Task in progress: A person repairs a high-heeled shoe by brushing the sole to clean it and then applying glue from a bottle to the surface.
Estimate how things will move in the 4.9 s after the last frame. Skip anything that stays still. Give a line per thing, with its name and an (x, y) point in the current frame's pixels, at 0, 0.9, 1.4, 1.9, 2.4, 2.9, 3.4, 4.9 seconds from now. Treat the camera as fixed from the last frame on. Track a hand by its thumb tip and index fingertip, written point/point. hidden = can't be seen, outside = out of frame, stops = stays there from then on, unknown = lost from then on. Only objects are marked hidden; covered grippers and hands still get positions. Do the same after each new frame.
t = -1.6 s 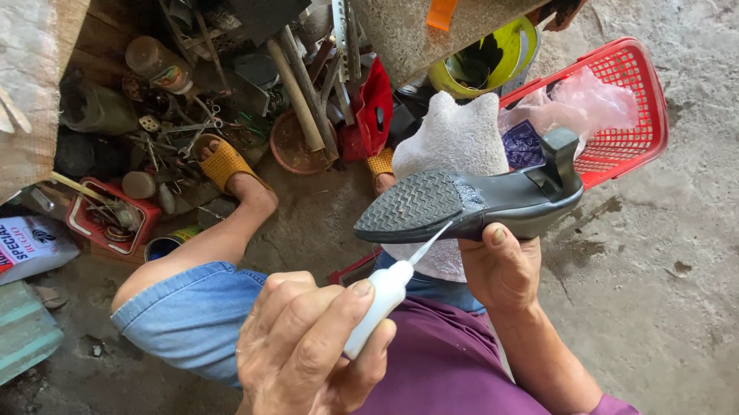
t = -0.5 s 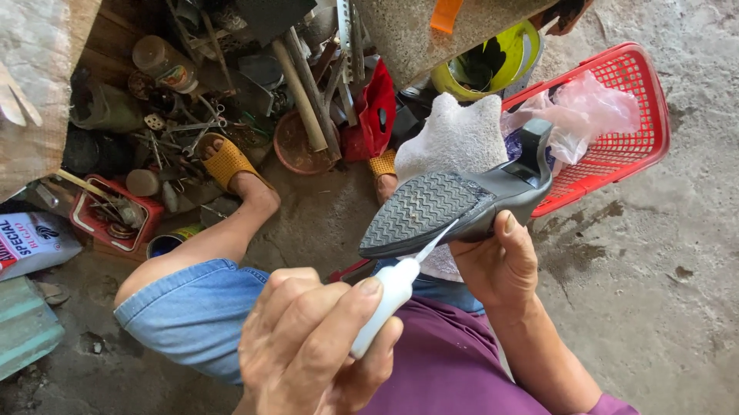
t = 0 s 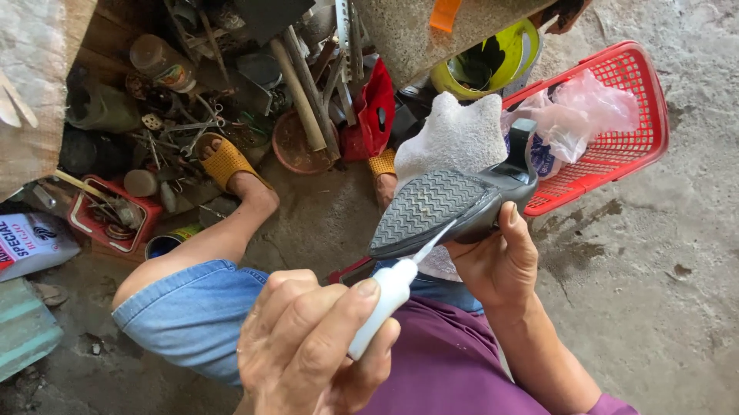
black high-heeled shoe: (462, 207) (463, 202) (458, 202) (454, 203) (455, 201) (456, 199) (454, 201) (444, 204)
white glue bottle with thin nozzle: (385, 300) (374, 291) (352, 305) (359, 322) (370, 301) (352, 316) (342, 336) (286, 359)
left hand: (394, 324)/(369, 292) (381, 309)/(361, 276) (359, 323)/(333, 296) (366, 349)/(335, 317) (376, 323)/(352, 291) (358, 340)/(329, 308) (350, 364)/(318, 331) (291, 390)/(248, 353)
right hand: (506, 205)/(491, 178) (508, 200)/(488, 174) (507, 196)/(484, 177) (504, 191)/(474, 178) (505, 190)/(473, 178) (508, 188)/(475, 173) (507, 189)/(476, 173) (494, 188)/(461, 175)

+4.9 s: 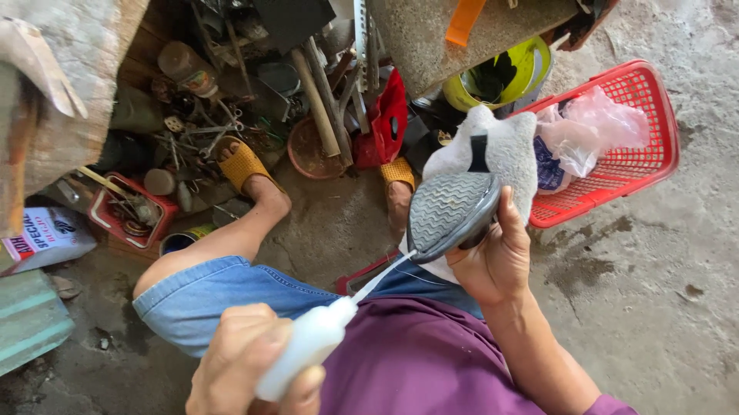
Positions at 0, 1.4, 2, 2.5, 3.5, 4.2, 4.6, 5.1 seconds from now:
black high-heeled shoe: (457, 210) (435, 199) (392, 223) (392, 228) (395, 228) (393, 225) (397, 225) (403, 224)
white glue bottle with thin nozzle: (309, 341) (418, 248) (339, 295) (367, 261) (376, 253) (379, 252) (384, 251) (386, 256)
left hand: (313, 370)/(275, 334) (411, 281)/(376, 211) (352, 319)/(313, 301) (379, 279)/(346, 256) (386, 270)/(356, 246) (386, 268)/(360, 246) (392, 267)/(364, 246) (394, 270)/(366, 249)
right hand: (506, 196)/(475, 182) (430, 241)/(441, 225) (398, 260)/(392, 246) (401, 270)/(393, 263) (402, 269)/(396, 259) (401, 267)/(397, 259) (403, 269)/(399, 262) (408, 271)/(413, 277)

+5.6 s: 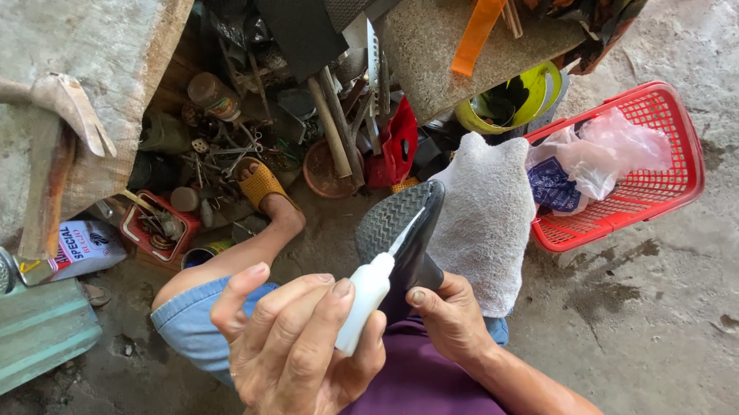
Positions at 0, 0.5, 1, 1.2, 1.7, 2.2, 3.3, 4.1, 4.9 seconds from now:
white glue bottle with thin nozzle: (366, 296) (368, 290) (372, 276) (369, 282) (369, 286) (372, 279) (362, 291) (370, 282) (367, 283)
left hand: (375, 312)/(349, 290) (375, 304)/(352, 284) (381, 293)/(356, 266) (376, 299)/(352, 273) (376, 305)/(351, 284) (380, 297)/(355, 270) (370, 304)/(344, 283) (378, 294)/(356, 271) (374, 296)/(352, 273)
right hand: (409, 294)/(409, 294) (413, 289)/(408, 286) (413, 288)/(410, 288) (415, 285)/(412, 285) (417, 283)/(412, 285) (418, 284)/(415, 286) (422, 269)/(408, 274) (424, 273)/(417, 281) (426, 272)/(416, 278)

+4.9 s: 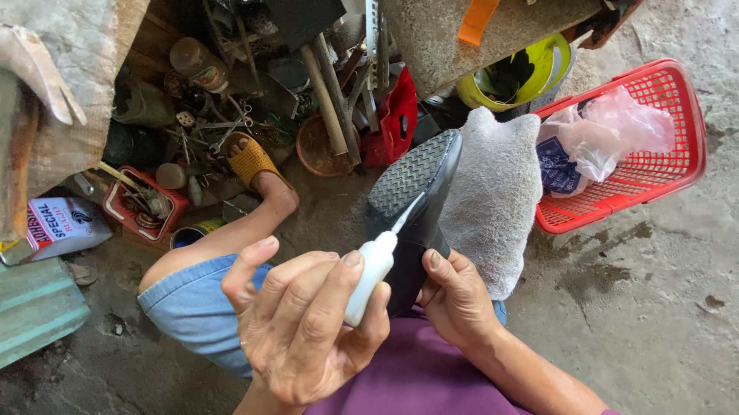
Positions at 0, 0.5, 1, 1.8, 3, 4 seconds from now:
white glue bottle with thin nozzle: (373, 271) (368, 277) (370, 276) (365, 283) stops
left hand: (380, 284)/(357, 259) (376, 291)/(353, 266) (378, 290)/(354, 265) (372, 298)/(351, 273) stops
right hand: (429, 256)/(417, 261) (432, 252)/(411, 255) (435, 250)/(412, 251) (439, 251)/(414, 253) (441, 253)/(419, 254) (446, 244)/(413, 238)

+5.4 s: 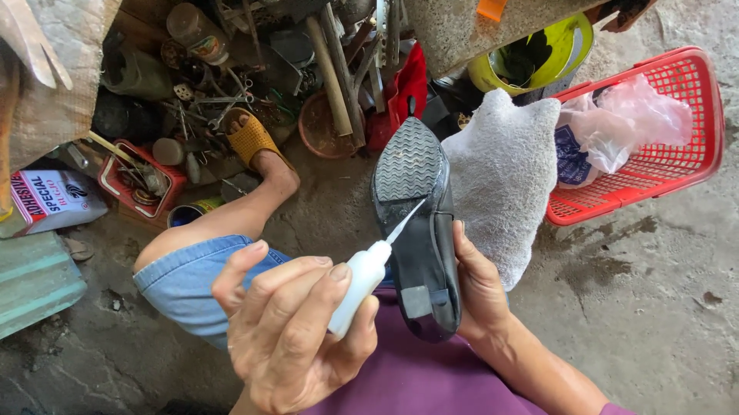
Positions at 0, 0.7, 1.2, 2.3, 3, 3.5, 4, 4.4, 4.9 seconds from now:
black high-heeled shoe: (418, 231) (427, 229) (431, 231) (417, 213) (397, 209) (379, 206) (308, 240) (278, 307) (283, 333)
white glue bottle with thin nozzle: (360, 282) (329, 284) (343, 269) outside outside outside stops
left hand: (370, 298)/(344, 276) (337, 298)/(312, 275) (345, 278)/(322, 257) outside outside (228, 300)/(223, 262) (276, 305)/(252, 259) (234, 384)/(253, 337) (254, 384)/(252, 369)
right hand: (457, 228)/(419, 225) (461, 225)/(432, 224) (460, 225)/(434, 223) (442, 204)/(422, 221) unknown

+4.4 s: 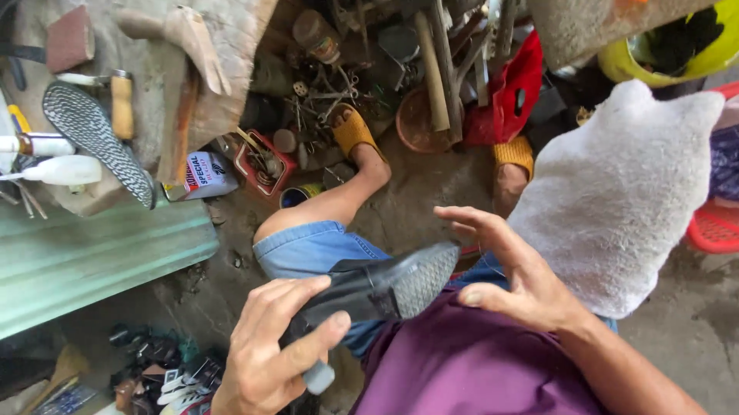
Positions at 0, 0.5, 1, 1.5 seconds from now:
black high-heeled shoe: (364, 294) (366, 317) (360, 325) (313, 286)
left hand: (323, 352)/(341, 316) (337, 356)/(338, 343) (333, 388)/(332, 326) outside/(206, 265)
right hand: (463, 293)/(447, 213) (447, 326)/(427, 281) (427, 313)/(405, 299) (413, 317)/(400, 268)

